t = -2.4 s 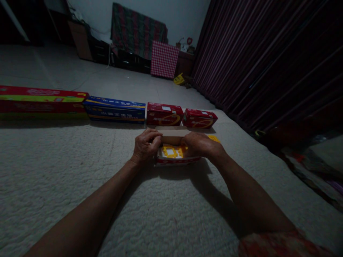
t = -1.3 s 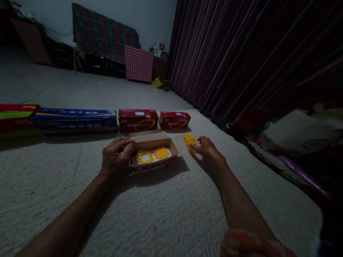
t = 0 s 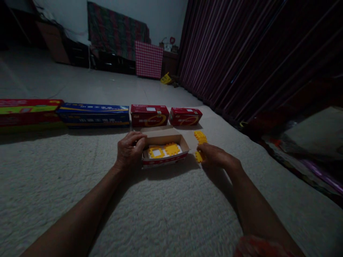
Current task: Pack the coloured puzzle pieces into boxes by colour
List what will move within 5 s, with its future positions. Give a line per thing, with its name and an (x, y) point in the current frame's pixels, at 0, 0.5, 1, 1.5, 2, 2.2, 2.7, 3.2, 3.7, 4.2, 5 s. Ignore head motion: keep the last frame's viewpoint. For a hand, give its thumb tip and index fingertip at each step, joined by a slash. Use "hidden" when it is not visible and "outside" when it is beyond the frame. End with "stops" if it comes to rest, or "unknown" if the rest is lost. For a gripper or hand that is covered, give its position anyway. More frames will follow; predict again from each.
solid yellow puzzle piece: hidden (172, 141) (155, 150) stops
solid yellow puzzle piece: hidden hidden hidden (201, 144) (202, 143) (202, 143) (202, 144) (202, 144) (201, 156) (199, 156) (176, 144)

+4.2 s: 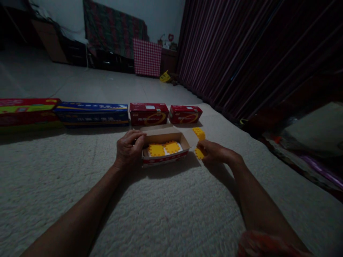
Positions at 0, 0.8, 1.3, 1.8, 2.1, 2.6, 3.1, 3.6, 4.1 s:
solid yellow puzzle piece: (199, 153) (176, 142) (172, 148) stops
solid yellow puzzle piece: hidden hidden hidden (200, 137) (201, 135) (208, 148) (206, 147) (201, 156) (200, 156)
right hand: (205, 158)/(199, 151) (180, 148)/(174, 139) (186, 137)/(181, 130) (201, 136)/(204, 129) (195, 138)/(202, 131) (204, 139)/(210, 143) (204, 150)/(207, 149) (205, 155)/(196, 147) (206, 160)/(198, 152)

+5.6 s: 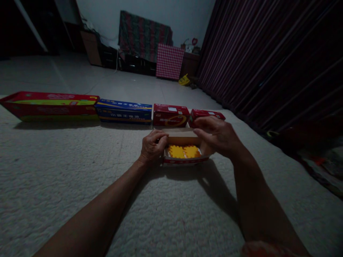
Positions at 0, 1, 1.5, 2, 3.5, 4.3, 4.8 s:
yellow puzzle piece with cutout: hidden (215, 137) (215, 138) (215, 152) (220, 158) (195, 144) (191, 150)
right hand: (196, 129)/(195, 124) (211, 139)/(220, 132) (212, 142)/(217, 135) (213, 155)/(217, 147) (224, 164)/(219, 156) (199, 151)/(196, 144) (223, 142)/(217, 135)

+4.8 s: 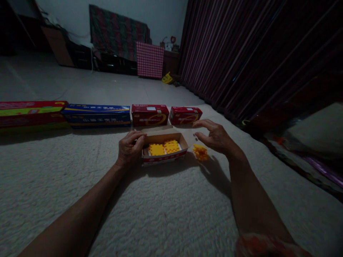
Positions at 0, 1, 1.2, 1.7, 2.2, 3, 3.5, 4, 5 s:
solid yellow puzzle piece: (199, 150) (198, 149) (205, 135) (156, 143) (155, 149) stops
yellow puzzle piece with cutout: hidden hidden (199, 156) (199, 156) (199, 156) (200, 153) (199, 153) (212, 134) (171, 145)
right hand: (197, 135)/(191, 129) (200, 151)/(199, 147) (204, 139)/(206, 135) (162, 150)/(160, 141) (167, 139)/(167, 133) (203, 162)/(200, 154) (204, 163)/(198, 154) (209, 141)/(210, 132) (178, 144)/(174, 137)

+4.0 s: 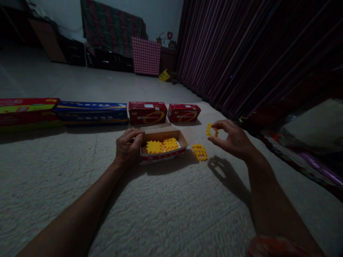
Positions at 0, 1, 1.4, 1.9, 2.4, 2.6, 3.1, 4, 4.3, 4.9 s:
yellow puzzle piece with cutout: (212, 131) (170, 142) stops
yellow puzzle piece with round hole: (199, 151) (199, 151) (199, 151) (198, 150) (208, 134) (183, 133) (152, 142) (153, 145) stops
yellow puzzle piece with cutout: hidden hidden hidden hidden (198, 150) (198, 150) (198, 150) (198, 149) (197, 149) (178, 134)
right hand: (208, 137)/(209, 129) (177, 141)/(173, 134) (199, 136)/(198, 133) (204, 159)/(196, 151) (205, 143)/(204, 132) (184, 142)/(182, 128) (157, 146)/(151, 135) (203, 155)/(195, 146) (201, 153)/(195, 146) (180, 141)/(176, 129)

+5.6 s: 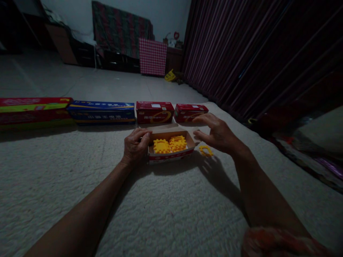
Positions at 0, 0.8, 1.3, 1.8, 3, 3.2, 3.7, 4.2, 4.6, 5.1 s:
red and white cardboard box with flap lid: (171, 146) (170, 146) (168, 147) (169, 147) (143, 165) (110, 189) (106, 192) (105, 189) (113, 179) (105, 187)
yellow arch puzzle piece: (206, 151) (207, 147) (171, 137) (91, 187) (91, 187) (91, 187) (91, 187) (91, 187) (91, 187) hidden
left hand: (148, 134)/(152, 134) (147, 134)/(152, 134) (147, 133)/(152, 134) (148, 134)/(153, 134) (96, 155)/(102, 142) (42, 178)/(52, 166) (52, 185)/(69, 177) (65, 184)/(69, 161) (72, 180)/(69, 144) (62, 176)/(69, 166)
right hand: (197, 132)/(191, 124) (210, 151)/(204, 144) (176, 144)/(168, 131) (172, 135)/(166, 122) (173, 153)/(172, 152) (147, 172)/(148, 161) (142, 179)/(140, 160) (137, 178)/(132, 175) (141, 172)/(142, 145) (129, 182)/(137, 149)

